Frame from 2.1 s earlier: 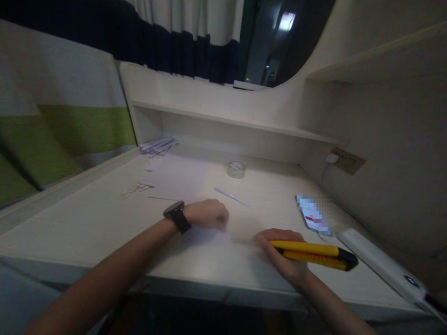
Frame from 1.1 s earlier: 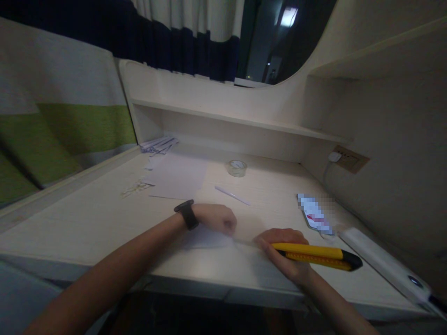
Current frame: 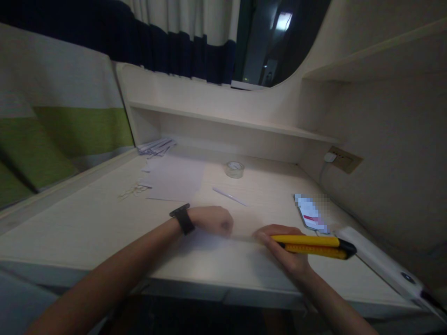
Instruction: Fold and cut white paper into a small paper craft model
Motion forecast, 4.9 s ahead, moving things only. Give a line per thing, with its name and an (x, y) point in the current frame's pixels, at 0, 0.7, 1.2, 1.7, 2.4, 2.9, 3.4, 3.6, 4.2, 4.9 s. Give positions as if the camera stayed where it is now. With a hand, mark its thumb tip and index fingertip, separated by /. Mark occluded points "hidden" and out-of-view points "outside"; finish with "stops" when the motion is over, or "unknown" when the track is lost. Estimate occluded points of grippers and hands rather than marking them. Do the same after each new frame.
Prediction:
yellow utility knife: (304, 244) (304, 222) (300, 221) (302, 220) (298, 218) (289, 223) (284, 225) (282, 222) (268, 212) (256, 195)
creased white paper square: (208, 240) (212, 229) (221, 228) (220, 223) (221, 224) (219, 231) (213, 248) (218, 237) (221, 218) (221, 210)
left hand: (228, 237)/(228, 238) (231, 221)/(231, 202) (208, 242)/(224, 231) (211, 223)/(210, 232) (215, 228)/(209, 228) (221, 231)/(204, 233) (217, 219)/(207, 225) (214, 209)/(208, 218) (217, 206)/(217, 209) (222, 210)/(226, 209)
right hand: (262, 237)/(258, 240) (282, 210)/(278, 210) (279, 210)/(275, 210) (282, 209)/(278, 209) (283, 209)/(275, 211) (272, 214)/(267, 218) (263, 218)/(262, 224) (264, 213)/(261, 219) (251, 206)/(249, 208) (244, 194)/(239, 199)

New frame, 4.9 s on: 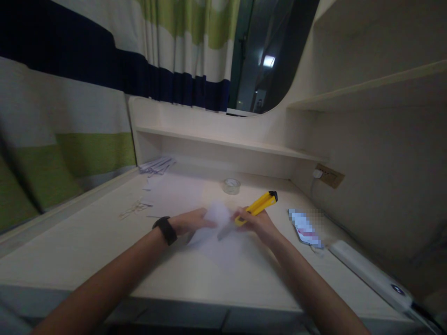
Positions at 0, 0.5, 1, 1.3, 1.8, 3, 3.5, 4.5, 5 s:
yellow utility knife: (251, 210) (268, 215) (263, 220) (262, 222) (258, 229) (248, 242) (250, 234) (261, 210) (272, 209)
creased white paper square: (219, 226) (219, 218) (220, 218) (219, 218) (217, 218) (217, 214) (219, 211) (224, 214) (216, 206)
left hand: (220, 226)/(224, 225) (217, 216)/(219, 210) (218, 217)/(220, 212) (219, 217)/(220, 211) (218, 217)/(220, 212) (214, 213)/(217, 213) (213, 213)/(213, 217) (215, 215)/(224, 209) (212, 208)/(212, 203)
right hand: (240, 210)/(236, 215) (249, 209)/(247, 207) (241, 217)/(240, 213) (238, 219)/(238, 214) (235, 226)/(233, 219) (232, 236)/(230, 224) (234, 229)/(234, 218) (253, 204)/(248, 209) (256, 208)/(261, 197)

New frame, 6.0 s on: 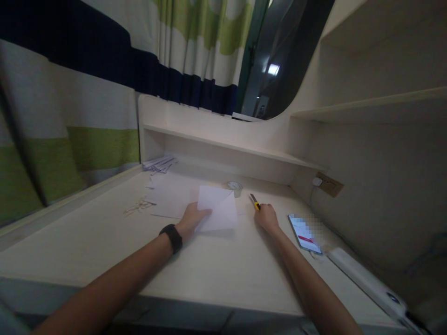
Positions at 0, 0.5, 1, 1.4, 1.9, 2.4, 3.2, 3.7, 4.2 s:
yellow utility knife: (256, 205) (259, 207) (265, 216) stops
creased white paper square: (217, 208) (218, 209) (226, 213) (229, 213) (224, 228) stops
tiny white paper piece: hidden hidden hidden hidden hidden hidden (145, 202) (228, 212) (246, 210)
left hand: (214, 211)/(214, 205) (214, 212)/(214, 206) (219, 213)/(220, 207) (218, 209)/(219, 206) (171, 208)/(172, 205) (130, 211)/(126, 214) (144, 211)/(145, 213) (230, 216)/(230, 211) (233, 229)/(229, 226)
right hand: (260, 210)/(260, 210) (258, 211)/(263, 213) (234, 215)/(236, 204) (238, 213)/(239, 205) (239, 214)/(243, 208) (239, 216)/(239, 213) (240, 215)/(238, 212) (232, 217)/(229, 213) (244, 208)/(246, 210)

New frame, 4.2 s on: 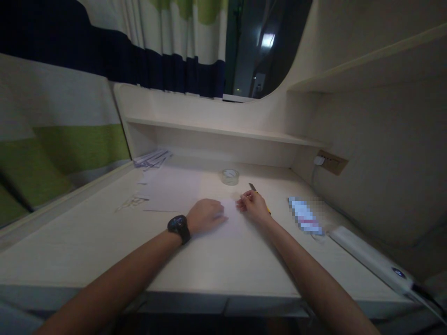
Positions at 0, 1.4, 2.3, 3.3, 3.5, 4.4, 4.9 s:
creased white paper square: (223, 221) (227, 221) (219, 227) (215, 229) (216, 230) (215, 229) (216, 219)
tiny white paper piece: (241, 197) (235, 197) (227, 203) (223, 212) (223, 214) (225, 214) (225, 218)
left hand: (227, 218)/(224, 215) (220, 202)/(218, 189) (229, 209)/(223, 207) (223, 214)/(220, 217) (224, 216)/(220, 218) (225, 217)/(220, 218) (223, 219)/(221, 223)
right hand: (239, 196)/(242, 197) (235, 198)/(235, 200) (230, 203)/(227, 204) (229, 211)/(223, 212) (229, 212)/(224, 212) (229, 219)/(220, 213) (229, 224)/(223, 219)

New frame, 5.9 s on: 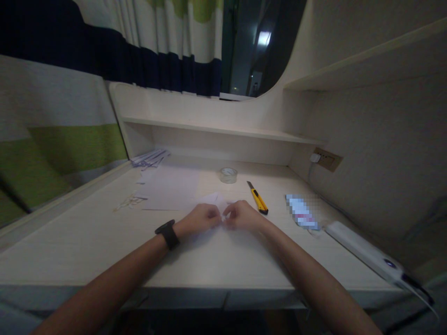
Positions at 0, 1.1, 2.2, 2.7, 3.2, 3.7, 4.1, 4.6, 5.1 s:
creased white paper square: (215, 212) (215, 210) (215, 209) (216, 222) (219, 229) (215, 231) (214, 232) (213, 228) (212, 227)
tiny white paper piece: (224, 217) (228, 220) (227, 215) (235, 220) (239, 223) (240, 225) (240, 224) (238, 223) (235, 227)
right hand: (227, 224)/(223, 220) (230, 231)/(228, 226) (228, 222)/(227, 213) (238, 229)/(231, 223) (244, 235)/(237, 228) (246, 236)/(236, 227) (246, 233)/(239, 225) (244, 235)/(237, 226) (239, 236)/(234, 230)

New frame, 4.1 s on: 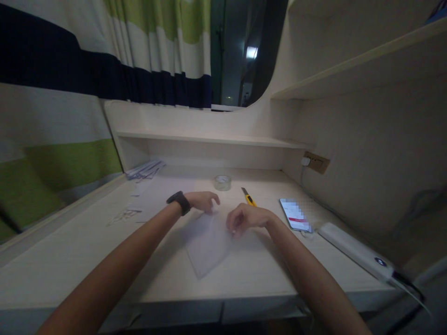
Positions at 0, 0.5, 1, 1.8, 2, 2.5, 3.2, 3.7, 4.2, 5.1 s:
tiny white paper piece: (233, 231) (231, 230) (228, 234) (225, 231) (224, 230) (221, 226) (219, 227) (216, 229) (215, 229) hidden
left hand: (211, 213)/(220, 206) (207, 217)/(215, 204) (216, 217)/(216, 214) (216, 214)/(210, 215) (214, 221)/(212, 218) (213, 218)/(215, 222) (210, 231)/(214, 220) (211, 230)/(214, 221) (211, 232)/(214, 223) (209, 232)/(206, 222)
right hand: (238, 240)/(232, 232) (236, 242)/(230, 233) (232, 243)/(227, 237) (230, 239)/(223, 231) (229, 238)/(221, 229) (225, 235)/(220, 226) (223, 235)/(218, 228) (217, 237)/(215, 230) (216, 238)/(215, 230) (211, 247)/(210, 229)

